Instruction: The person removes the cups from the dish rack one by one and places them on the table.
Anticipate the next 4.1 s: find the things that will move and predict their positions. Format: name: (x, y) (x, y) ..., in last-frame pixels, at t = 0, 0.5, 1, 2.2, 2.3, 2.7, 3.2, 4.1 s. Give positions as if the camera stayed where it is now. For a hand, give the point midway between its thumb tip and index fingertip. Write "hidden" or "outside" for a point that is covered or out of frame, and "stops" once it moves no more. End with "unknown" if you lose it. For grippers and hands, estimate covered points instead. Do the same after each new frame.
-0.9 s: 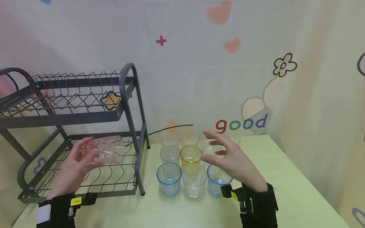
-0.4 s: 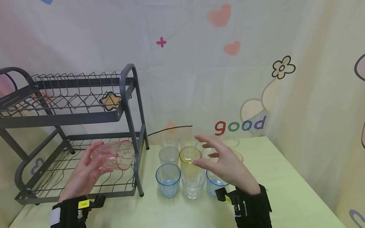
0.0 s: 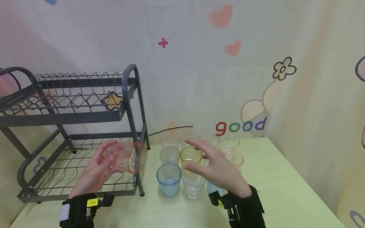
pink transparent cup: (124, 157) (140, 158) (158, 151) (171, 148) (173, 148) (191, 145) (232, 150) (242, 172)
left hand: (122, 145) (137, 146) (152, 141) (166, 142) (168, 142) (173, 145) (173, 152) (169, 152)
right hand: (187, 151) (181, 151) (180, 146) (184, 142) (185, 142) (199, 140) (229, 144) (236, 165)

